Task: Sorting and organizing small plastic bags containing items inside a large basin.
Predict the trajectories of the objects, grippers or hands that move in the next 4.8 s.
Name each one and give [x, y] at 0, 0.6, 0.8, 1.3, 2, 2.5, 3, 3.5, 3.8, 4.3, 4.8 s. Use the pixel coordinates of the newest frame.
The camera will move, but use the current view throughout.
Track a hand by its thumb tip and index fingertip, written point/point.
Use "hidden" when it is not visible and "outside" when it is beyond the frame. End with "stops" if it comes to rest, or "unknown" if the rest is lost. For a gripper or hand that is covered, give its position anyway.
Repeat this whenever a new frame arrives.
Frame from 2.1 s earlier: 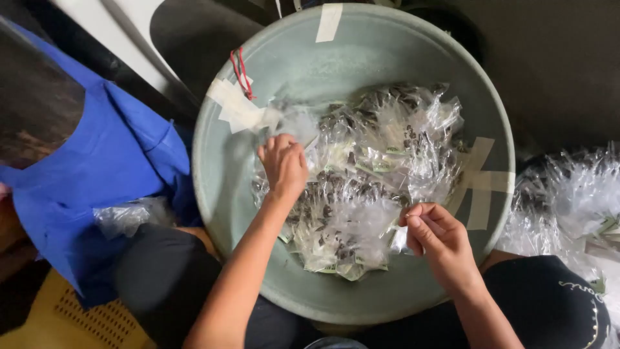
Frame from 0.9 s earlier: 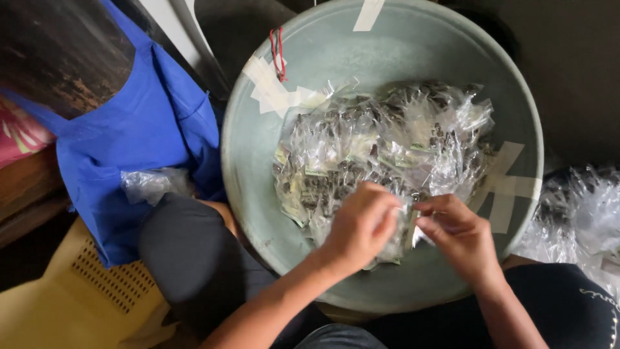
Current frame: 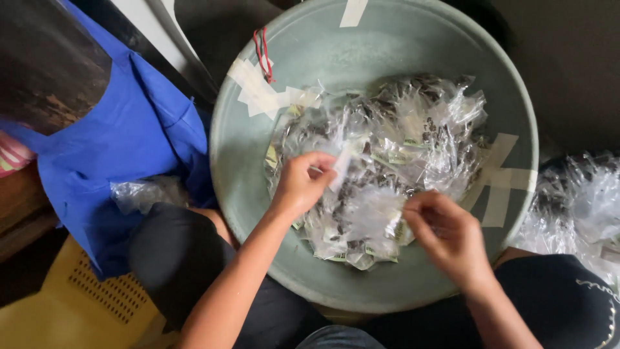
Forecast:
bunch of clear plastic packets on a string: [373, 213] [372, 243] [382, 245] [400, 231] [432, 209] [377, 236] [379, 233] [396, 225] [391, 215] [404, 214] [405, 218]
small clear packet with green label: [339, 170] [371, 192] [368, 201] hidden hidden hidden hidden hidden hidden hidden hidden
small clear packet with green label: hidden hidden hidden hidden [336, 213] [380, 199] [384, 195] hidden hidden hidden hidden
left hand: [331, 177]/[334, 164] [369, 211]/[380, 201] [379, 226]/[385, 223] [421, 208]/[425, 207] [323, 197]/[320, 214] [361, 207]/[368, 194] [367, 209]/[374, 205] [401, 205]/[413, 206] [320, 245]/[323, 247] [326, 209]/[331, 198] [320, 181]/[323, 194]
right hand: [409, 221]/[408, 209] [381, 210]/[377, 210] [388, 230]/[382, 226] [435, 217]/[434, 205] [495, 208]/[493, 201] [380, 210]/[378, 210] [375, 216]/[372, 207] [412, 207]/[412, 203] [472, 216]/[470, 213] [474, 204]/[472, 196] [465, 199]/[462, 194]

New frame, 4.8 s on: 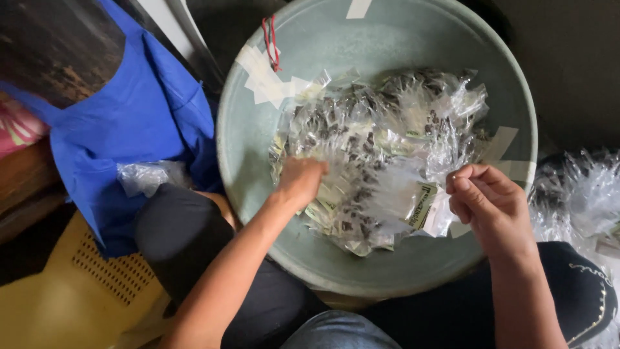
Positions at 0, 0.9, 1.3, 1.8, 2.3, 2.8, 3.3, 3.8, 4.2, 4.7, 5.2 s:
bunch of clear plastic packets on a string: [405, 201] [415, 199] [418, 202] [425, 203] [383, 212] [379, 217] [386, 213] [426, 225] [412, 216] [384, 220] [376, 222]
small clear packet with green label: hidden hidden [333, 172] [331, 172] [374, 173] [385, 184] [387, 186] hidden hidden hidden hidden
small clear packet with green label: hidden hidden hidden hidden hidden hidden hidden hidden [303, 157] [363, 179] [375, 175]
left hand: [321, 168]/[324, 181] [323, 196]/[327, 189] [328, 191]/[332, 185] [314, 174]/[319, 181] [366, 186]/[366, 167] [367, 197]/[384, 177] [372, 180]/[375, 174] [441, 207]/[446, 186] [302, 179]/[307, 173] [353, 180]/[359, 169] [362, 184]/[375, 173]
right hand: [463, 182]/[460, 178] [487, 180]/[482, 177] [489, 180]/[484, 178] [478, 185]/[472, 181] [394, 188]/[395, 185] [387, 185]/[388, 182] [397, 207]/[397, 195] [484, 222]/[482, 211] [466, 197]/[461, 192] [379, 185]/[378, 183] [382, 185]/[377, 185]

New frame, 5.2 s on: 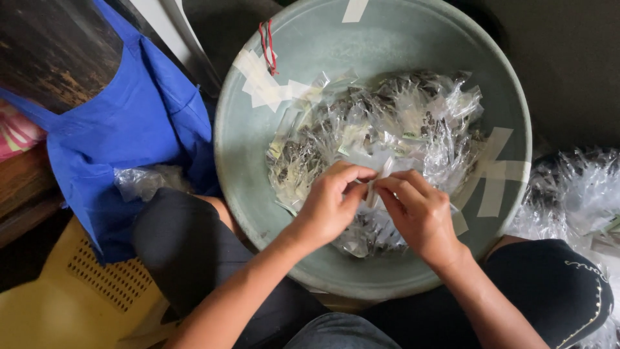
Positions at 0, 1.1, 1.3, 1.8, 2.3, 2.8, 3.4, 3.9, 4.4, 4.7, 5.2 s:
bunch of clear plastic packets on a string: [378, 223] [415, 212] [414, 209] [384, 215] [382, 211] [409, 228] [404, 215] [376, 223] [386, 207] [386, 207] [382, 202]
small clear packet with green label: hidden hidden [316, 168] [359, 188] [376, 178] hidden hidden hidden hidden hidden hidden
small clear packet with green label: hidden hidden hidden hidden hidden hidden [347, 150] [367, 198] [377, 187] hidden hidden
left hand: [363, 186]/[376, 175] [324, 195]/[331, 185] [327, 178]/[328, 181] [344, 192]/[346, 180] [367, 201]/[372, 196] [426, 201]/[432, 199] [336, 168]/[338, 166] [357, 204]/[370, 190] [369, 216]/[370, 213] [391, 211]/[396, 212] [340, 151]/[342, 151]
right hand: [384, 186]/[378, 186] [492, 212]/[491, 206] [477, 206]/[475, 198] [382, 200]/[386, 200] [373, 200]/[366, 193] [424, 208]/[424, 200] [466, 223]/[461, 216] [375, 197]/[373, 194] [378, 222]/[380, 214] [398, 215]/[397, 211] [432, 226]/[426, 224]

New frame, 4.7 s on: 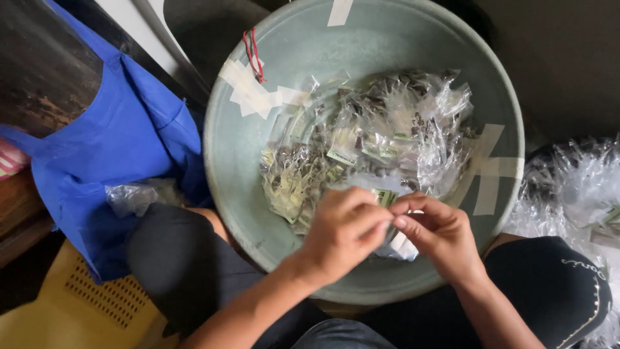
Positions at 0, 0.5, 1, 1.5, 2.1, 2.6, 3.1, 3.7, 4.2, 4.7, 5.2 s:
bunch of clear plastic packets on a string: [380, 211] [376, 206] [383, 208] [370, 225] [367, 224] [375, 220] [382, 220] [385, 210] [369, 216] [366, 221] [353, 223]
small clear packet with green label: hidden [341, 143] [345, 145] [359, 177] [365, 187] [376, 202] hidden hidden hidden hidden hidden
small clear packet with green label: hidden hidden hidden hidden hidden hidden hidden [369, 139] [323, 123] [309, 147] [351, 175]
left hand: [385, 216]/[390, 217] [336, 153]/[338, 153] [324, 150]/[326, 142] [364, 201]/[357, 183] [355, 195]/[366, 187] [357, 201]/[358, 200] [377, 204]/[374, 202] [365, 150]/[370, 145] [301, 123]/[301, 106] [291, 140]/[295, 137] [346, 193]/[358, 175]
right hand: [393, 219]/[393, 215] [428, 229]/[422, 227] [424, 226]/[419, 222] [361, 189]/[366, 187] [368, 190]/[370, 188] [384, 220]/[385, 214] [400, 263]/[402, 264] [408, 252]/[407, 248] [410, 231]/[406, 227] [412, 220]/[407, 215] [362, 176]/[360, 174]

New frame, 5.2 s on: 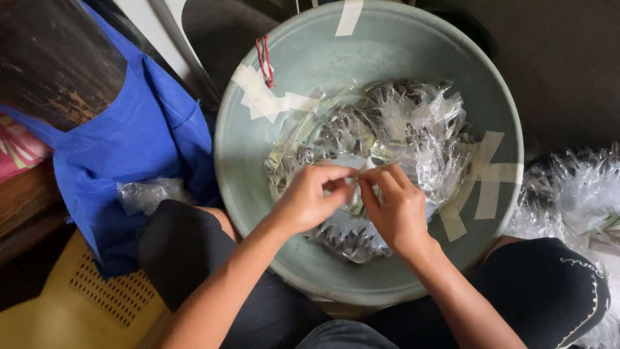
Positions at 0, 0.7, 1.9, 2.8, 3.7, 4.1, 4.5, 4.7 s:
bunch of clear plastic packets on a string: [356, 223] [360, 227] [365, 213] [369, 208] [365, 205] stops
small clear packet with green label: [355, 176] [361, 196] hidden hidden hidden hidden hidden hidden
left hand: [350, 194]/[361, 177] [350, 179]/[354, 178] [371, 194]/[382, 184] [373, 190]/[380, 188] [374, 192]/[375, 185] [379, 193]/[380, 190] [377, 197]/[382, 191] [380, 202]/[385, 197]
right hand: [365, 178]/[363, 176] [369, 206]/[372, 194] [369, 197]/[370, 195] [385, 199]/[381, 194] [381, 194]/[381, 190] [380, 187]/[379, 192] [381, 208]/[379, 208] [389, 202]/[383, 201]

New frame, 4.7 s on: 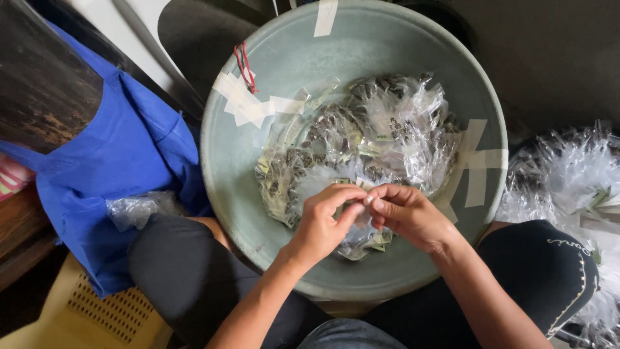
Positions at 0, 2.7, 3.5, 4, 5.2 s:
bunch of clear plastic packets on a string: [344, 206] outside outside hidden hidden
left hand: [364, 202]/[368, 197] [330, 220]/[330, 209] [296, 217]/[297, 205] [286, 203]/[292, 202] [329, 171]/[324, 168]

